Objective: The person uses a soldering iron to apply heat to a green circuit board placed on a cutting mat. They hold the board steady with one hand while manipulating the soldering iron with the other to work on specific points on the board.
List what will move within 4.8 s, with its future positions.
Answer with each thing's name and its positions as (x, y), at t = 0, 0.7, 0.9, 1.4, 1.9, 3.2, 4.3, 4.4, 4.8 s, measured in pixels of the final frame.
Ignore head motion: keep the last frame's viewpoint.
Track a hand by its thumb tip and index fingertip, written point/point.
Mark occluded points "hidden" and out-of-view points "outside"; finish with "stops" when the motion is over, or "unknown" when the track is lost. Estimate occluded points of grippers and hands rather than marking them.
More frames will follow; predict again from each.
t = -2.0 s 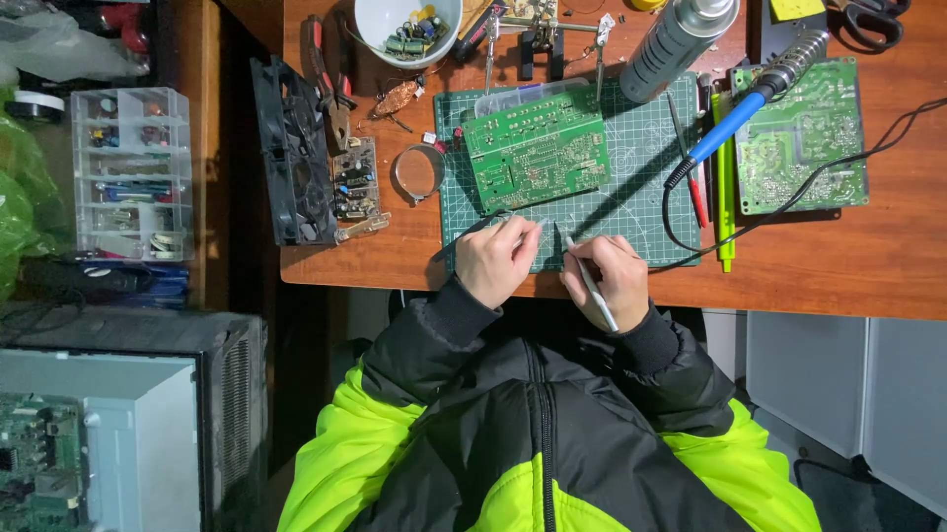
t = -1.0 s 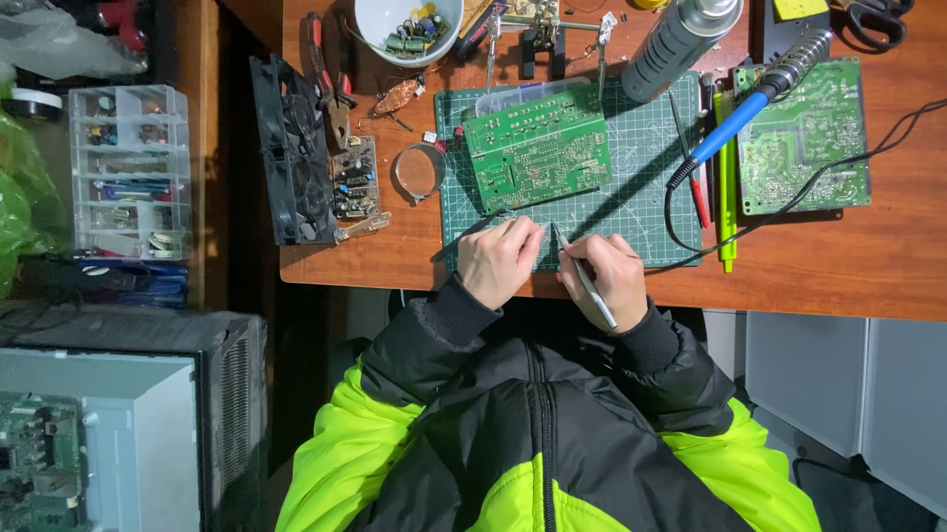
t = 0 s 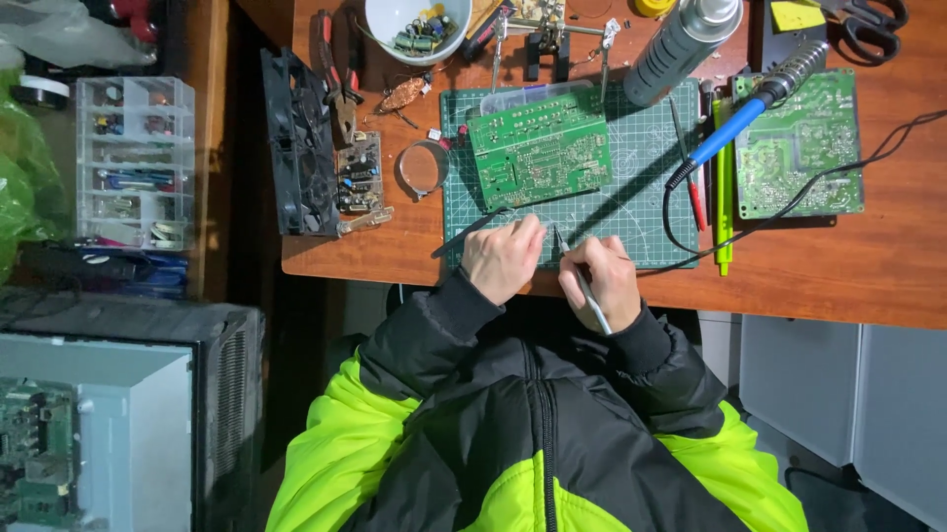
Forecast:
right hand: (568, 259)/(572, 267) (562, 250)/(562, 251) (562, 251)/(560, 255) (568, 266)/(553, 266) (566, 257)/(556, 254) (565, 261)/(566, 266) stops

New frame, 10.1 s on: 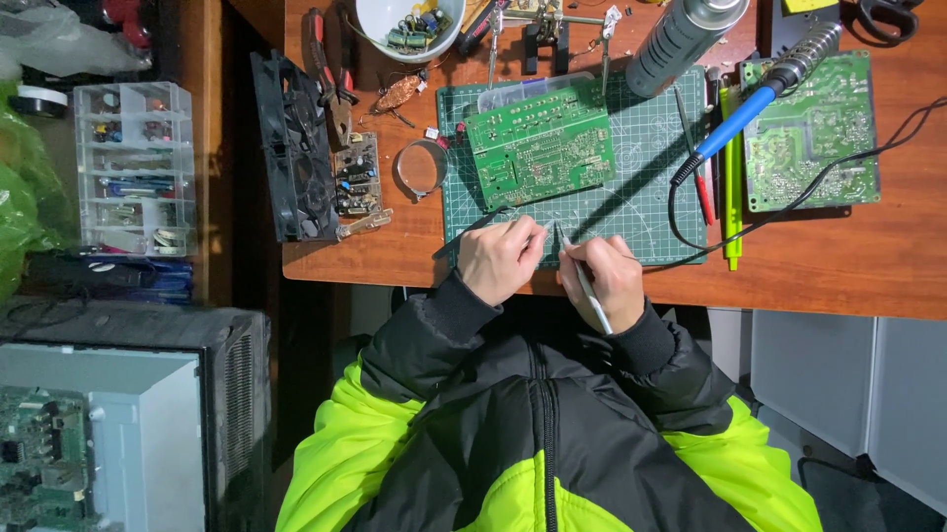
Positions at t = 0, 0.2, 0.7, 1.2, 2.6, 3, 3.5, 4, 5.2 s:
right hand: (565, 254)/(568, 260) (563, 254)/(567, 259) (565, 255)/(568, 267) (568, 253)/(569, 264) (565, 254)/(569, 269) (568, 260)/(571, 272) (564, 257)/(568, 264) (568, 255)/(570, 262) (586, 255)/(587, 260)

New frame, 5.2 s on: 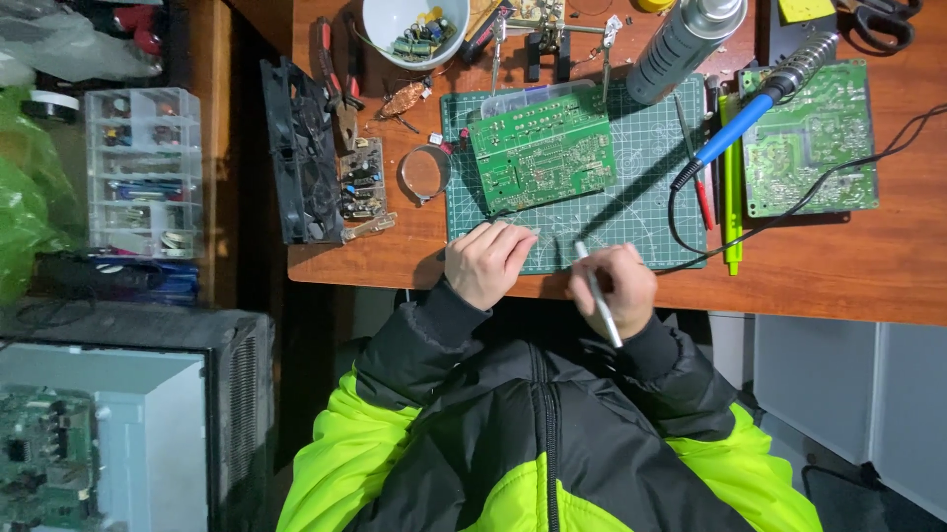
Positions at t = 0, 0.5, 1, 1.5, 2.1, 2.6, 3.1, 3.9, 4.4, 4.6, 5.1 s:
silver craft knife: (596, 293) (636, 260) (699, 197) stops
black tweezers: (477, 235) (477, 235) (489, 233) (494, 228) (530, 230) (569, 213) (559, 219) (568, 222) (571, 212) (576, 226) (579, 227)
blue soldering iron: (734, 127) (734, 127) (734, 127) (734, 127) (734, 127) (734, 127) (734, 127) (734, 127) (748, 128) (752, 133) (718, 163)
thin pale ribbon wire: (534, 232) (517, 238) stops
left hand: (535, 235)/(529, 240) (506, 238)/(493, 235) (490, 231)/(479, 222) (488, 230)/(477, 226) (527, 234)/(518, 225) (548, 222)/(551, 211) (548, 212)/(548, 212) (545, 206)/(553, 213) (544, 202)/(551, 202) (544, 201)/(550, 202) (535, 190)/(541, 190)
right hand: (587, 260)/(588, 265) (642, 242)/(621, 221) (628, 229)/(640, 201) (657, 225)/(656, 199) (634, 233)/(622, 214) (637, 210)/(629, 185) (635, 211)/(630, 192) (639, 211)/(646, 181) (663, 186)/(773, 148) (672, 167)/(796, 133) (661, 195)/(738, 144)

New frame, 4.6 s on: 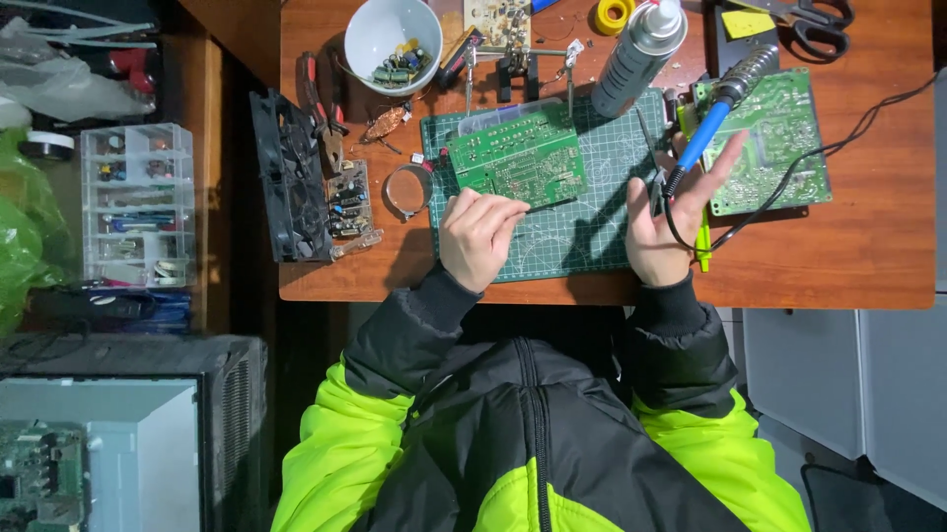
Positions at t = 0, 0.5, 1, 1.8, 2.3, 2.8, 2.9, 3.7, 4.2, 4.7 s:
black tweezers: (530, 210) (523, 196) (515, 189) (516, 156) (527, 142) (528, 149) (529, 151) (531, 161) (534, 158) (531, 151)
blue soldering iron: (703, 134) (675, 164) (657, 255) (670, 163) (665, 139) (684, 166) (676, 162) (686, 198) (697, 207) (696, 206)
left hand: (520, 208)/(525, 208) (510, 197)/(516, 197) (499, 190)/(508, 189) (500, 159)/(509, 157) (518, 146)/(521, 146) (521, 161)/(524, 158) (521, 164)/(524, 158) (527, 169)/(525, 164) (526, 168)/(528, 167) (526, 157)/(528, 158)
right hand: (634, 168)/(737, 130) (624, 193)/(687, 143) (627, 261)/(647, 255) (643, 143)/(635, 128) (669, 132)/(631, 95) (680, 151)/(635, 113) (660, 146)/(621, 114) (638, 152)/(632, 146) (643, 156)/(646, 174) (643, 151)/(643, 164)

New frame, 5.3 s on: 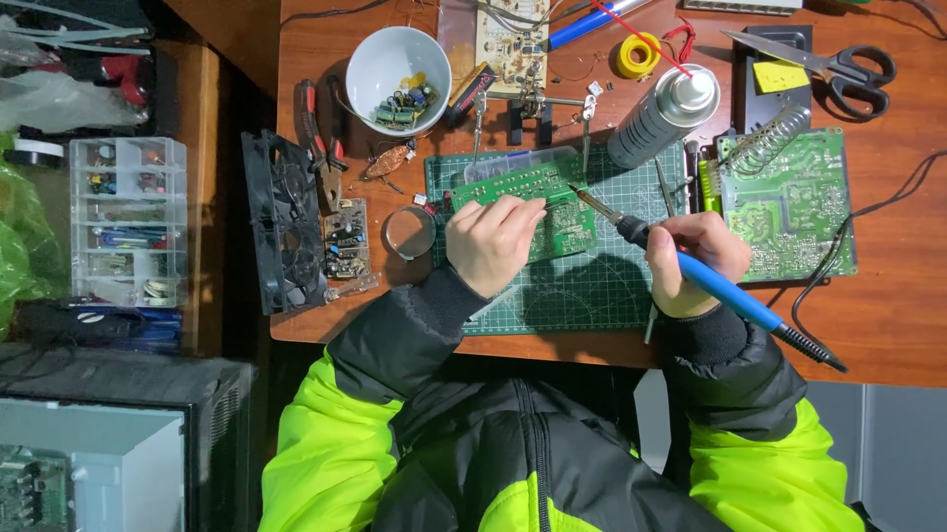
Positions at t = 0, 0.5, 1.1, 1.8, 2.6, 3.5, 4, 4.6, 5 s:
right hand: (662, 217)/(658, 227) (678, 219)/(674, 243) (668, 217)/(670, 246) (663, 220)/(666, 246) (653, 222)/(658, 218) (652, 223)/(652, 223) (653, 224)/(653, 230) (652, 227)/(650, 232) (648, 230)/(648, 233)

